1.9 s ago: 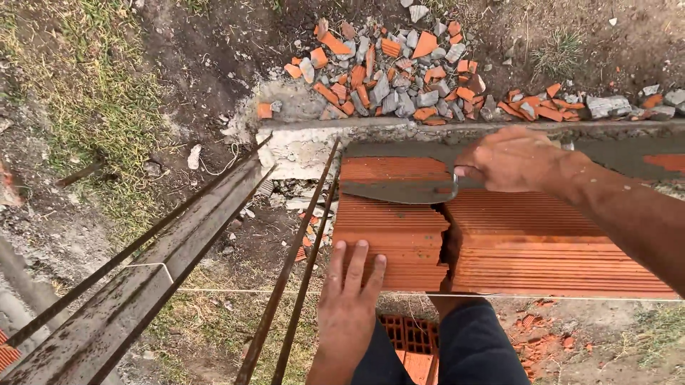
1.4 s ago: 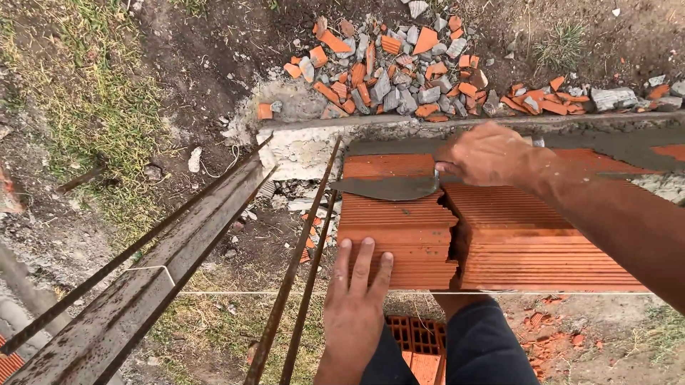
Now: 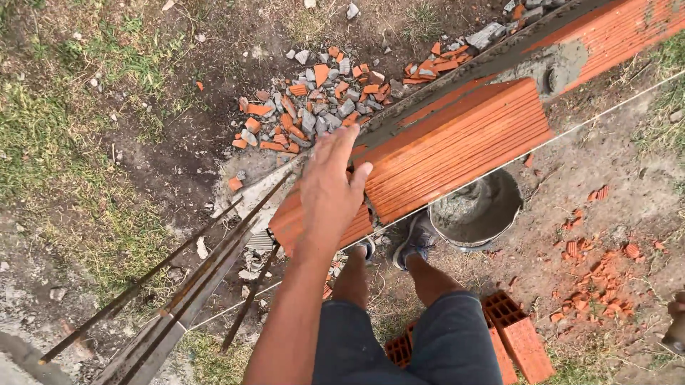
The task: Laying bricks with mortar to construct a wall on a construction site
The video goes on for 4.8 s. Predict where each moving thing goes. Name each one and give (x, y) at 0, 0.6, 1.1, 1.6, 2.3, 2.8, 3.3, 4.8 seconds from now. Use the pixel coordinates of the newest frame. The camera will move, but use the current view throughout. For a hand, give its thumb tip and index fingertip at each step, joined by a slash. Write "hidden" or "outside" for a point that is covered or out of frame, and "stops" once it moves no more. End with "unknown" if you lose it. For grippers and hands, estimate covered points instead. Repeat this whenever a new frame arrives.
steel masonry trowel with wooden handle: hidden (588, 130) (548, 117) (567, 108) (555, 111) (582, 145) (542, 332) (468, 204)
left hand: (369, 164)/(357, 125) (516, 121)/(479, 79) (525, 125)/(477, 80) (530, 125)/(480, 80) (523, 126)/(480, 81) (501, 142)/(469, 83) (409, 170)/(383, 139) (392, 205)/(385, 152)
right hand: (670, 264)/(655, 258) (603, 187)/(590, 165) (568, 161)/(557, 147) (562, 156)/(556, 140) (558, 157)/(550, 138) (570, 189)/(572, 170) (563, 297)/(559, 309) (458, 248)/(444, 259)

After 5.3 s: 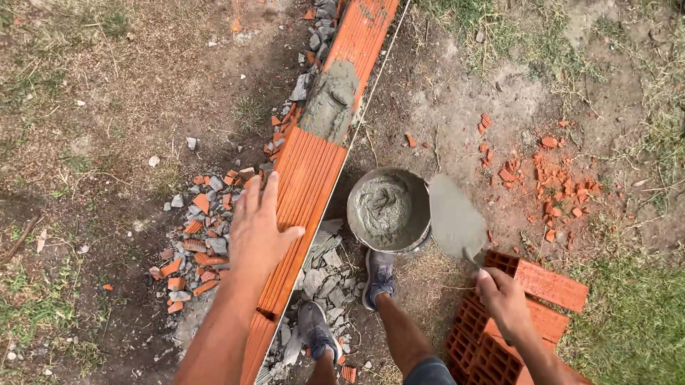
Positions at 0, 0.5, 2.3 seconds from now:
steel masonry trowel with wooden handle: (462, 230) (404, 81) (421, 161)
left hand: (302, 228)/(272, 173) (305, 222)/(283, 168) outside
right hand: (481, 273)/(470, 285) (431, 100)/(438, 110) (480, 201)/(475, 204)

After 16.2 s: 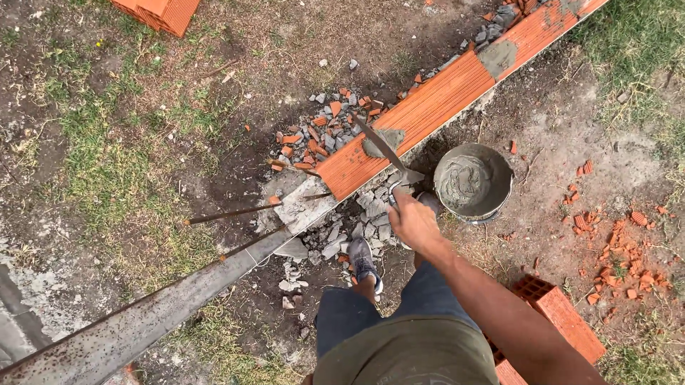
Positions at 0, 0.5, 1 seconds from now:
right hand: (388, 213)/(392, 196) (394, 213)/(400, 197) (397, 205)/(402, 207)

